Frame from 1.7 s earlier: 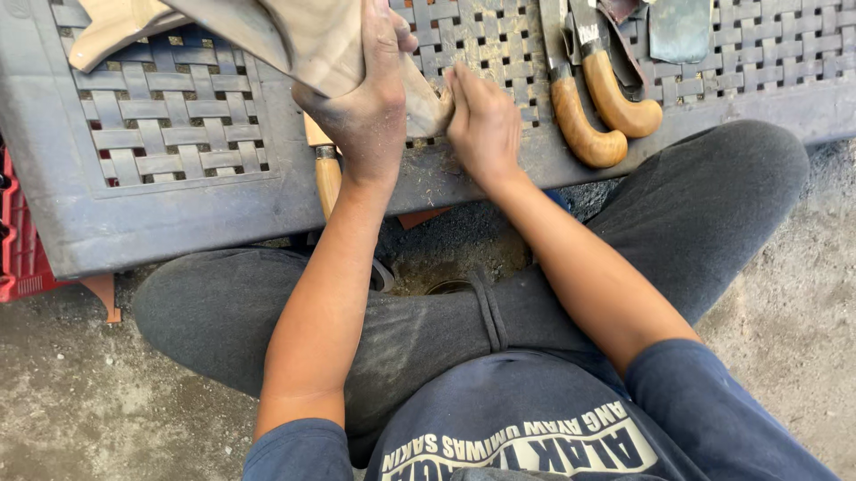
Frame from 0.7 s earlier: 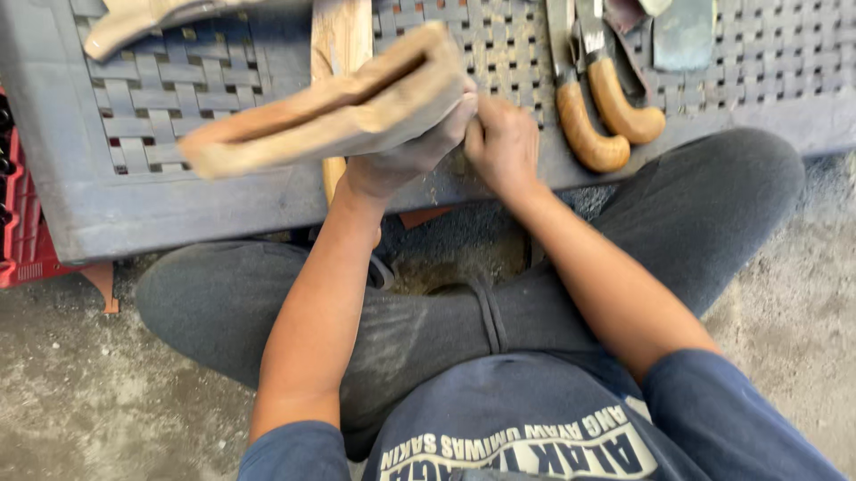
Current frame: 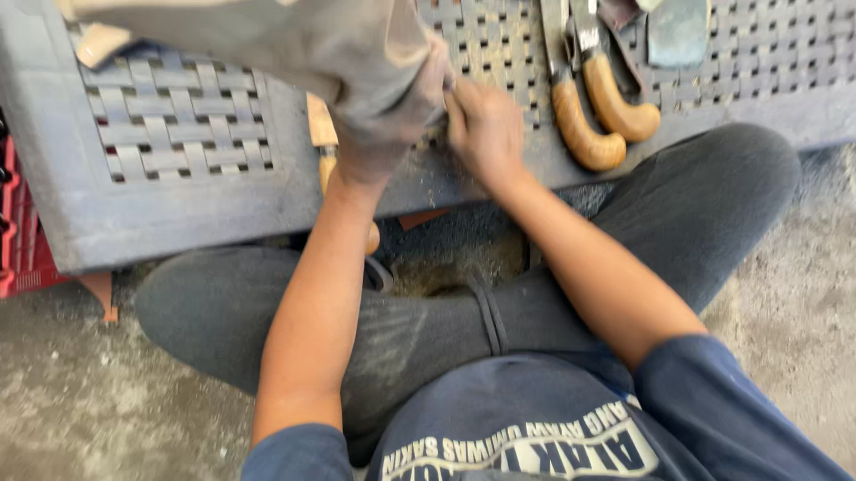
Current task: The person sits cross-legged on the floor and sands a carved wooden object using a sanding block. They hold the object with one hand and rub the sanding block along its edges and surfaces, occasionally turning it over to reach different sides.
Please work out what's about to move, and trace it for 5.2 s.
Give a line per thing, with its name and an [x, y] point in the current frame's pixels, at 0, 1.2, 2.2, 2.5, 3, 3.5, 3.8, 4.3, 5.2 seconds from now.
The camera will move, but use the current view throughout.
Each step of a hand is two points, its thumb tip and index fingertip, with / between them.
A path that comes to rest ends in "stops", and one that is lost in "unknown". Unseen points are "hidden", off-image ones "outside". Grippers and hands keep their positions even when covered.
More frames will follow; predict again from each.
carved wooden knife sheath: [354, 56] [349, 54] [350, 55] [351, 55] [349, 56] [366, 89] [346, 79] [352, 81] [334, 66]
reddish sanding block: [448, 86] [459, 107] [509, 90] [511, 73] [498, 121] hidden hidden hidden hidden
left hand: [458, 80]/[461, 75] [456, 84]/[457, 72] [449, 85]/[446, 67] [452, 85]/[449, 73] [453, 93]/[457, 81] [454, 103]/[451, 89] [441, 92]/[441, 79] [447, 94]/[440, 71] [445, 93]/[442, 81]
right hand: [456, 97]/[461, 97] [474, 134]/[458, 98] [509, 84]/[488, 71] [500, 82]/[495, 52] [499, 102]/[470, 92] [457, 93]/[460, 79] [462, 111]/[462, 111] [454, 88]/[456, 78] [449, 93]/[462, 102]

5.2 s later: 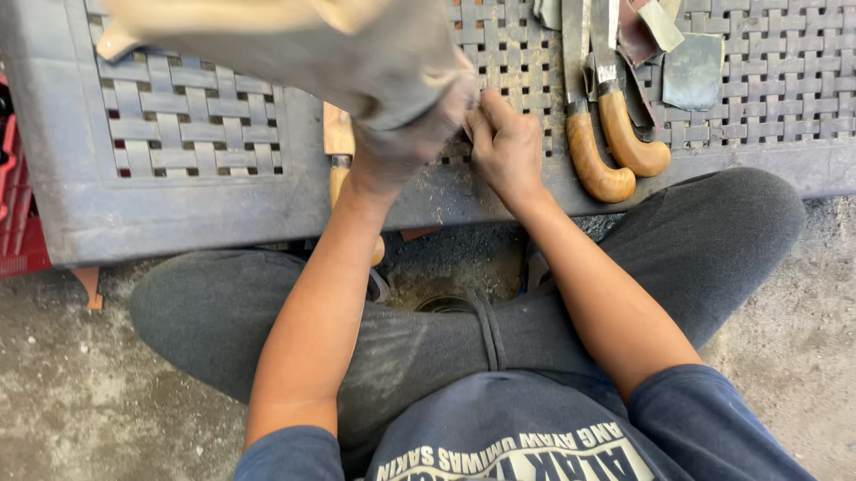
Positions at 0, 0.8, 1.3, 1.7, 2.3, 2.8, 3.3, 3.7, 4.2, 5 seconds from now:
carved wooden knife sheath: [368, 60] [366, 52] [401, 71] [385, 70] [383, 74] [374, 59] [353, 56] [363, 108] [377, 100] [363, 65]
left hand: [477, 96]/[474, 83] [472, 82]/[469, 64] [461, 87]/[462, 75] [473, 101]/[459, 77] [475, 97]/[467, 76] [471, 93]/[473, 85] [464, 78]/[464, 71] [467, 110]/[472, 101] [473, 114]/[469, 100] [468, 97]/[470, 86]
right hand: [472, 96]/[483, 106] [471, 93]/[478, 92] [483, 92]/[487, 78] [475, 95]/[480, 111] [476, 103]/[476, 97] [463, 107]/[469, 100] [486, 85]/[489, 80] [464, 95]/[476, 90] [478, 96]/[481, 89] [477, 91]/[482, 92]

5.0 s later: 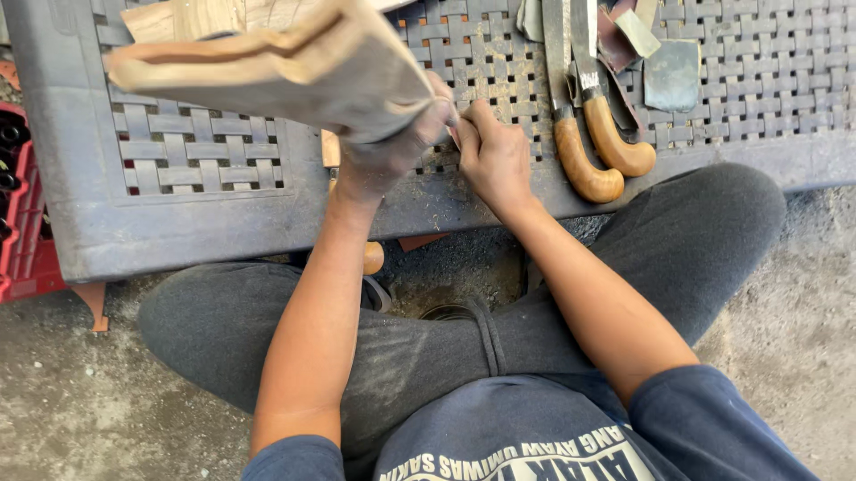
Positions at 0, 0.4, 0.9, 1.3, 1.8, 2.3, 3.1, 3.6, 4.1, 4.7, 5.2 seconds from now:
carved wooden knife sheath: [345, 83] [372, 86] [339, 99] [355, 115] [348, 115] [381, 217] [420, 281] [425, 287] [397, 263] [305, 213] [266, 167]
reddish sanding block: [455, 134] hidden hidden hidden hidden hidden [446, 142] [455, 116] [457, 114] [457, 114] [457, 103]
left hand: [446, 108]/[447, 98] [449, 119]/[449, 103] [453, 109]/[456, 114] [457, 128]/[455, 116] [447, 134]/[444, 114] [449, 192]/[467, 174] [448, 272]/[460, 253] [450, 277]/[464, 256] [447, 246]/[447, 225] [402, 176]/[402, 164] [374, 157]/[371, 140]
right hand: [460, 105]/[465, 105] [462, 107]/[466, 106] [457, 109]/[462, 109] [464, 102]/[476, 97] [453, 106]/[467, 104] [457, 105]/[470, 111] [454, 118]/[468, 122] [457, 114]/[473, 122] [466, 112]/[475, 121] [466, 97]/[480, 107] [464, 103]/[475, 114]

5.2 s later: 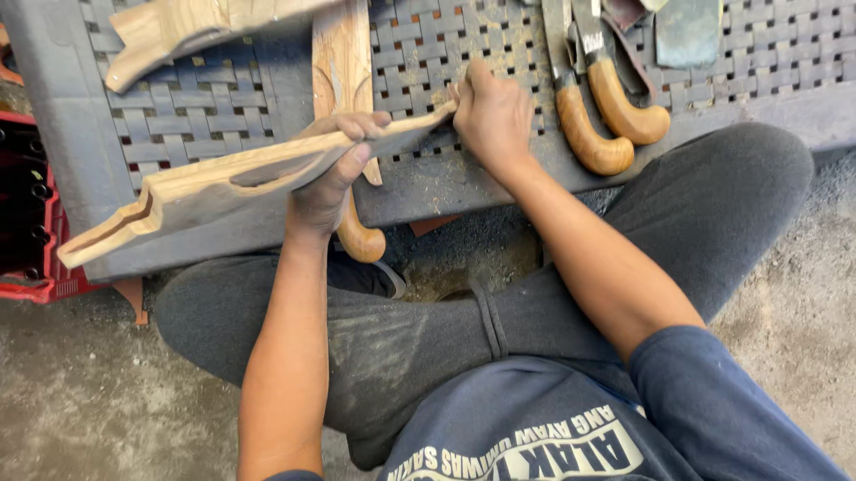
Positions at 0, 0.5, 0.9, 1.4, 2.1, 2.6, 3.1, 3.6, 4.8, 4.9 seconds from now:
carved wooden knife sheath: [261, 171] [259, 157] [258, 173] [263, 160] [329, 171] [325, 182] stops
reddish sanding block: [456, 96] [462, 98] [456, 122] [465, 112] [477, 99] [479, 116] [517, 94] [478, 79] [470, 82] [472, 67]
left hand: [365, 156]/[361, 140] [365, 155]/[360, 142] [370, 151]/[365, 138] [368, 153]/[360, 136] [389, 194]/[384, 226] [461, 166]/[428, 139] [430, 149]/[421, 131] [426, 142]/[428, 128] [441, 137]/[442, 121] [443, 136]/[445, 118]
right hand: [463, 96]/[475, 107] [466, 104]/[476, 112] [464, 94]/[478, 101] [483, 111]/[495, 110] [473, 96]/[485, 95] [480, 99]/[489, 89] [533, 88]/[519, 63] [488, 62]/[503, 65] [479, 49]/[490, 62] [481, 41]/[493, 55]

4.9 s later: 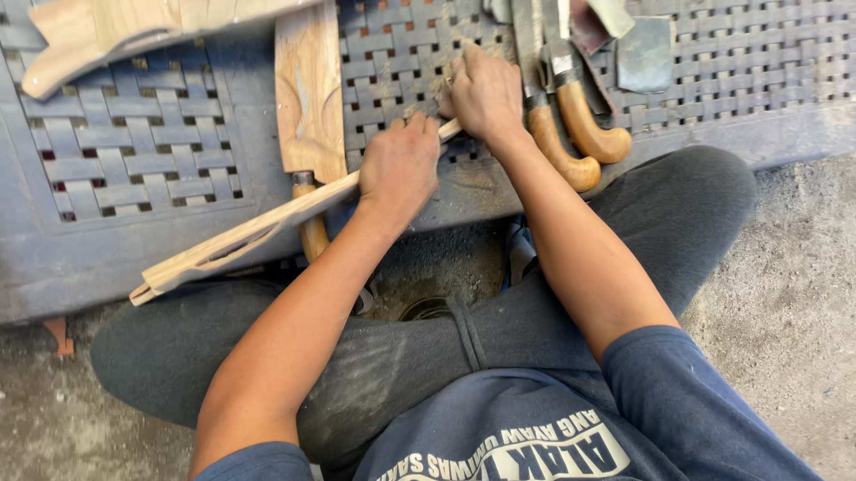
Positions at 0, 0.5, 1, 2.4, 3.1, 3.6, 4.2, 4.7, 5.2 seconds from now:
carved wooden knife sheath: [301, 210] [306, 204] [308, 216] [300, 216] [302, 214] [301, 213] [305, 213] [304, 204] [319, 209]
reddish sanding block: [448, 83] [455, 89] [443, 97] hidden hidden hidden hidden hidden [544, 79]
left hand: [422, 155]/[424, 137] [427, 153]/[431, 140] [422, 161]/[424, 143] [428, 159]/[426, 150] [424, 159]/[427, 150] [419, 162]/[416, 158] stops
right hand: [458, 57]/[469, 72] [459, 62]/[471, 79] [462, 56]/[471, 80] [433, 47]/[454, 74] [434, 50]/[452, 79] [441, 70]/[455, 96] [456, 66]/[474, 96] [441, 77]/[457, 109] [570, 9]/[545, 58]

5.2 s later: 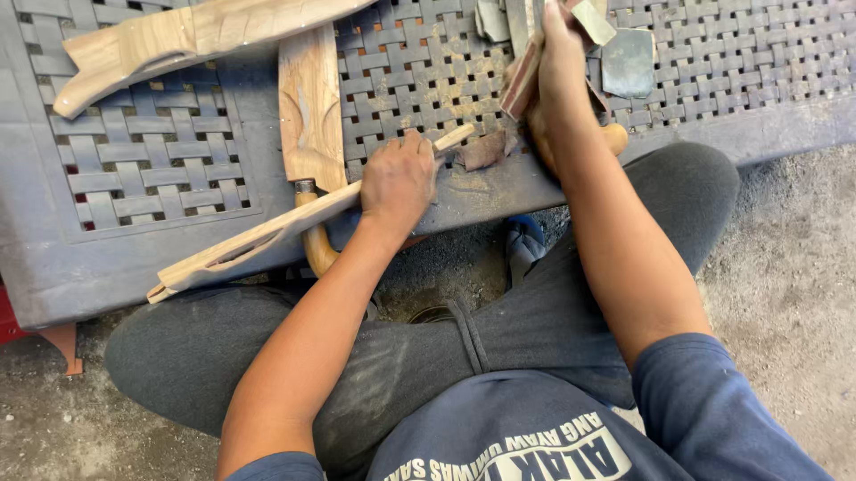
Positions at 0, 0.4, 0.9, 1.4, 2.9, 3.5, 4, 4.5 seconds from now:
carved wooden knife sheath: [314, 214] [312, 210] [302, 211] [300, 215] [300, 210] [299, 216] [286, 208] [291, 204]
reddish sanding block: [523, 80] [499, 83] [458, 127] [454, 116] [487, 100] [446, 116] [438, 112] [438, 100]
crumpled brown sandpaper scrap: [484, 150] [484, 150] hidden hidden [484, 87] [490, 92] stops
left hand: [425, 162]/[412, 159] [421, 156]/[418, 152] [440, 155]/[423, 145] [427, 153]/[425, 146] [438, 153]/[417, 147] [426, 152]/[424, 151] [431, 152]/[411, 149] [423, 157]/[406, 156]
right hand: [542, 13]/[522, 60] [498, 78]/[505, 48] [466, 110]/[475, 116] [465, 105]/[474, 113] [491, 98]/[497, 89] [455, 113]/[450, 106] [441, 118]/[438, 106] [432, 115]/[431, 100]

